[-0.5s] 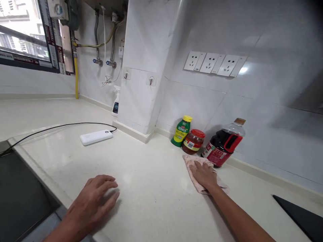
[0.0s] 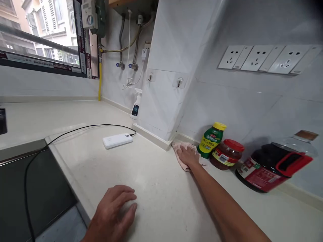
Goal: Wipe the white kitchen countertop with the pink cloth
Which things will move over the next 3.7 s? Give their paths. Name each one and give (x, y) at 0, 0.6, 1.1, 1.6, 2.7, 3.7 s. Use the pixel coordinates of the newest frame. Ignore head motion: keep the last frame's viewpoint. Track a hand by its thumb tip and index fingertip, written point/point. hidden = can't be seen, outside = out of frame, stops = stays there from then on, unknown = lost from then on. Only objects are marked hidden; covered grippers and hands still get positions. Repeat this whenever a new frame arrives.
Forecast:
pink cloth: (187, 155) (149, 196) (164, 201) (179, 205) outside hidden
left hand: (131, 205)/(136, 200) (124, 195)/(129, 187) (129, 195)/(131, 191) (131, 193)/(132, 190) (138, 200)/(136, 195) (140, 201)/(137, 195)
right hand: (176, 154)/(182, 148) (131, 202)/(128, 183) unknown

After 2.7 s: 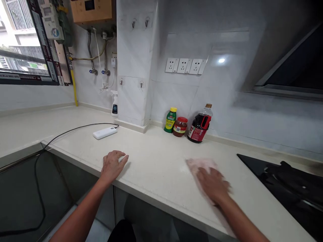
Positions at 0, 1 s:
pink cloth: (207, 177) (275, 221)
right hand: (200, 172)/(199, 169) (270, 218)/(274, 218)

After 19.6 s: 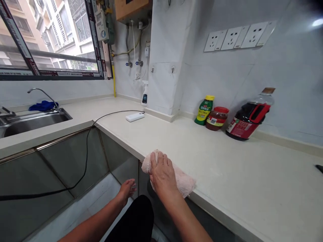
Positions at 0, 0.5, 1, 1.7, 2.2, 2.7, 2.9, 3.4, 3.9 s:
pink cloth: (169, 175) (235, 223) (227, 216) (216, 205) outside hidden outside outside (242, 158)
left hand: (136, 177)/(136, 180) (154, 151)/(156, 150) (161, 147)/(160, 143) (158, 143)/(157, 142) stops
right hand: (153, 172)/(152, 154) (241, 237)/(238, 209) unknown

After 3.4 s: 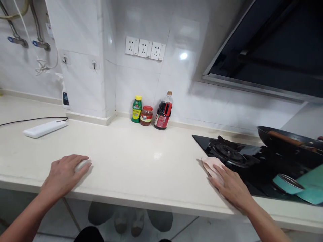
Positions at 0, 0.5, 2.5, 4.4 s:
pink cloth: (216, 171) (165, 147) (190, 142) (188, 145)
right hand: (211, 178)/(214, 167) (161, 149)/(162, 140) (187, 144)/(188, 140) (184, 146)/(184, 145)

